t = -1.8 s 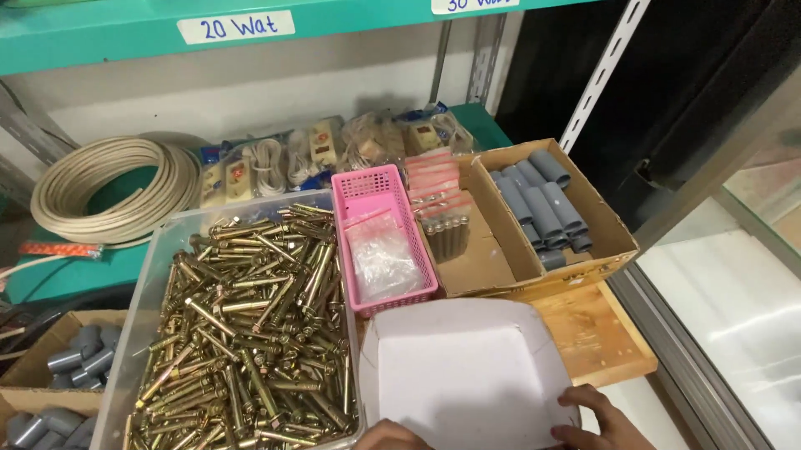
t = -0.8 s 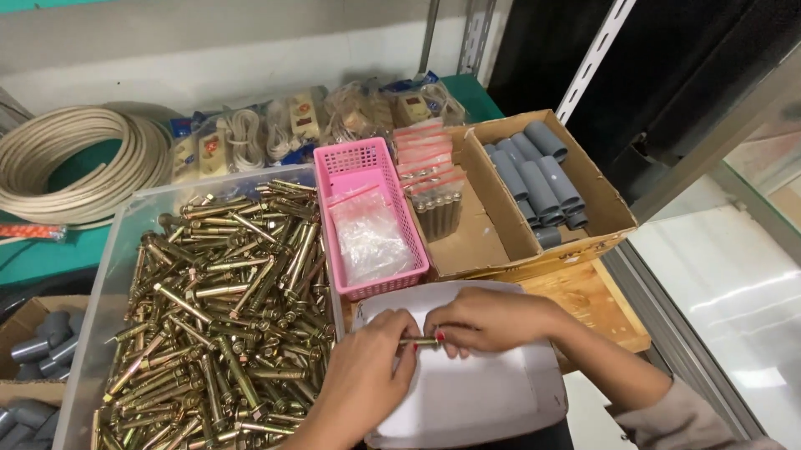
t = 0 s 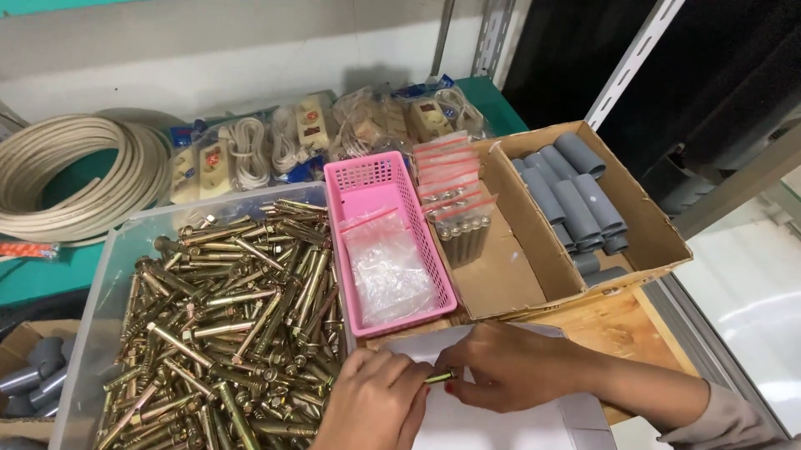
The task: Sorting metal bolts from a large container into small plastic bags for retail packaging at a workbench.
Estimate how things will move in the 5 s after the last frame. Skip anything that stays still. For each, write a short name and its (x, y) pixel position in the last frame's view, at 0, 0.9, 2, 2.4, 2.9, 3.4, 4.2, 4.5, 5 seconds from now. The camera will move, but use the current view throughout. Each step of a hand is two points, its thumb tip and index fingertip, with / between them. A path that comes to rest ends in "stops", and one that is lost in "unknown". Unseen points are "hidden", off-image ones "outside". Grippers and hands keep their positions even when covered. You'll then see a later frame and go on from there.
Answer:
gold anchor bolt: (434, 378) (429, 388) (432, 399) stops
small gold hex nut: hidden (447, 381) (450, 393) (449, 392) (446, 388) (445, 388) (459, 397) (462, 403) (469, 415)
left hand: (426, 385)/(430, 371) (414, 403)/(423, 394) (418, 411)/(415, 414) (416, 407)/(417, 412) (412, 403)/(412, 410) (406, 403)/(413, 406) (407, 403)/(412, 406) (411, 401)/(414, 406) (416, 408)/(412, 408)
right hand: (449, 391)/(456, 388) (459, 375)/(464, 398) (459, 411)/(463, 395) (462, 415)/(460, 391) (456, 413)/(454, 386) (452, 398)/(452, 389) (467, 416)/(452, 378) (452, 408)/(447, 384) (457, 400)/(454, 380)

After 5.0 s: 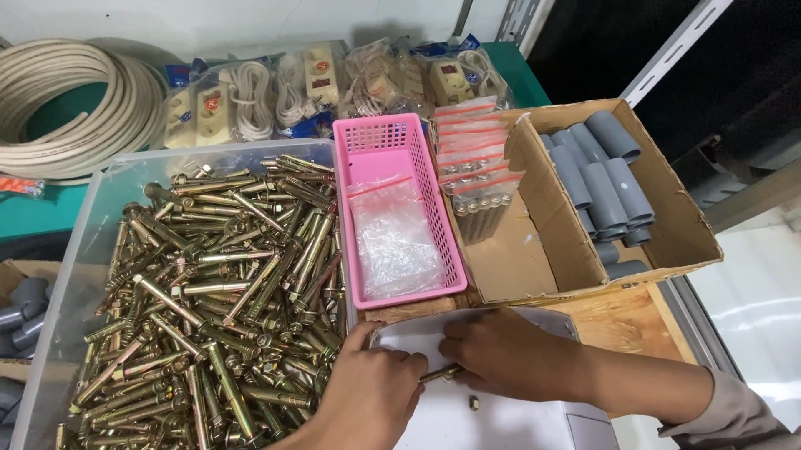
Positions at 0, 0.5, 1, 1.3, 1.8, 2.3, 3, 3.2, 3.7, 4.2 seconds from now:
gold anchor bolt: (434, 374) (432, 371) (432, 375) (429, 378) (428, 364) (425, 375) (417, 385) stops
gold anchor bolt: hidden hidden hidden hidden hidden hidden hidden hidden (219, 299) (227, 267)
gold anchor sleeve: hidden hidden hidden (440, 373) (447, 338) stops
left hand: (416, 387)/(412, 387) (412, 397)/(417, 370) (396, 380)/(422, 369) (409, 386)/(428, 359) (399, 379)/(409, 371) (428, 381)/(422, 370) (207, 299)/(226, 294) (215, 309)/(232, 312) (204, 304)/(228, 279) (218, 270)/(235, 238)
right hand: (458, 382)/(457, 362) (449, 370)/(443, 367) (450, 387)/(455, 372) (450, 380)/(451, 371) (486, 361)/(482, 355) (462, 364)/(465, 341) (282, 316)/(282, 303) (254, 300)/(232, 299) (247, 307)/(226, 300) (259, 282)/(222, 275)

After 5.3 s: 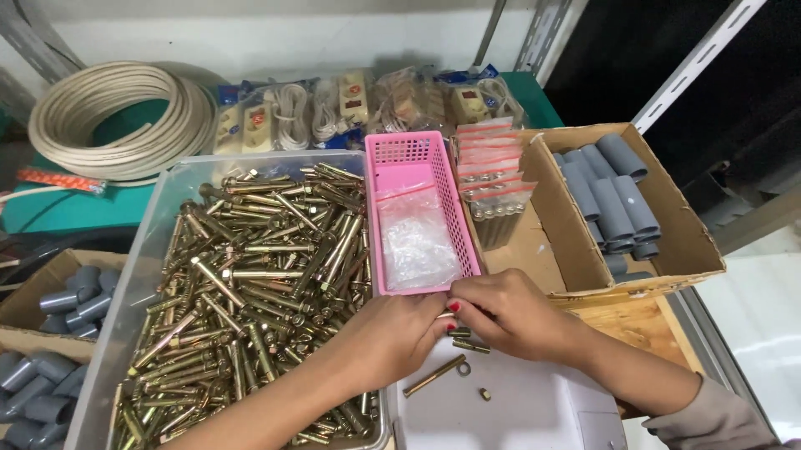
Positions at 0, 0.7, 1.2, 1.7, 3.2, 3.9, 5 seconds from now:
gold anchor bolt: (443, 315) (445, 323) (441, 315) (440, 315) (440, 319) (445, 342) (443, 361)
left hand: (447, 326)/(439, 316) (445, 329)/(436, 323) (440, 325)/(430, 325) (439, 326)/(429, 325) (439, 331)/(430, 332) (444, 349)/(428, 353) (441, 372)/(419, 369)
right hand: (454, 304)/(473, 317) (456, 311)/(469, 321) (461, 304)/(461, 310) (455, 313)/(464, 316) (453, 321)/(455, 316) (443, 354)/(468, 336) (442, 357)/(463, 354)

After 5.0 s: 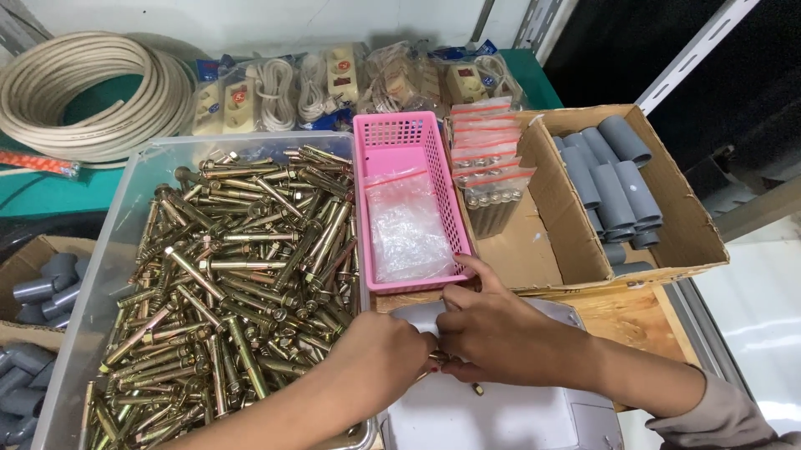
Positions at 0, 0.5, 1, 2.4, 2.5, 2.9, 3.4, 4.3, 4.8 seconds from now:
gold anchor bolt: (434, 356) (434, 353) (432, 350) (408, 354) (412, 351) (417, 342) (397, 326) (387, 311) hidden
left hand: (432, 366)/(409, 363) (431, 360)/(410, 358) (421, 363)/(417, 332) (390, 374)/(417, 352) (384, 372)/(419, 351) (416, 359)/(428, 339) (425, 349)/(438, 318) (411, 323)/(417, 316) (410, 347)/(424, 344)
right hand: (434, 355)/(455, 351) (460, 363)/(466, 355) (434, 364)/(438, 341) (462, 327)/(453, 340) (458, 332)/(452, 342) (440, 346)/(440, 339) (434, 364)/(435, 346) (470, 359)/(485, 353) (480, 340)/(485, 349)

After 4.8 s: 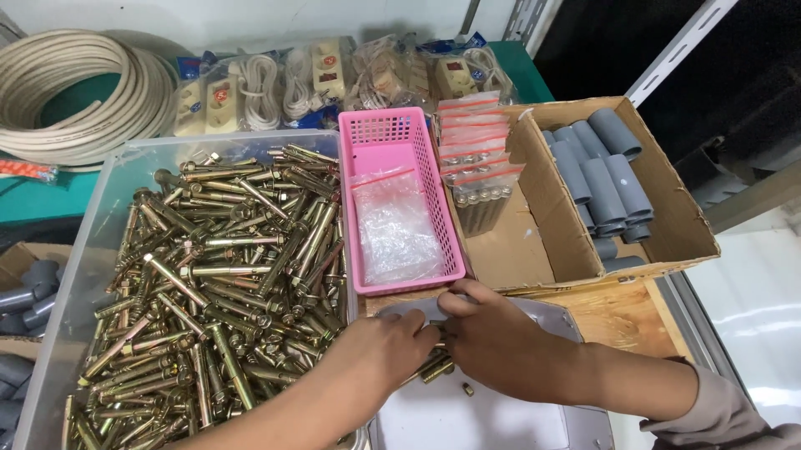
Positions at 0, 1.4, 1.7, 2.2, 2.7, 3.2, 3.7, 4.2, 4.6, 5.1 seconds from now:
gold anchor bolt: hidden hidden (284, 269) (320, 263) (423, 290) (433, 327) (428, 356) stops
left hand: (401, 350)/(415, 347) (248, 290)/(262, 283) (259, 275)/(262, 283) (300, 276)/(324, 255) (408, 309)/(419, 303) (421, 336)/(410, 332) (406, 359)/(404, 359) (408, 353)/(404, 353) stops
right hand: (471, 341)/(476, 351) (352, 322)/(314, 301) (331, 293)/(306, 276) (334, 275)/(311, 257) (449, 300)/(443, 268) (452, 323)/(456, 326) (443, 368)/(467, 359) (457, 357)/(450, 345) (452, 375)/(458, 345) (451, 370)/(443, 348)

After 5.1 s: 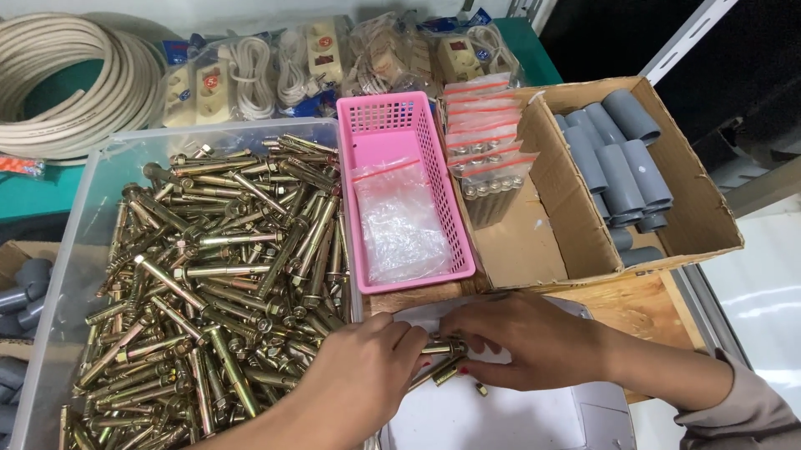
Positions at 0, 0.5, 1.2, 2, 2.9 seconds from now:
right hand: (462, 369)/(453, 346) (466, 349)/(458, 343) (471, 335)/(472, 345) (481, 334)/(463, 335) (468, 349)/(446, 330)

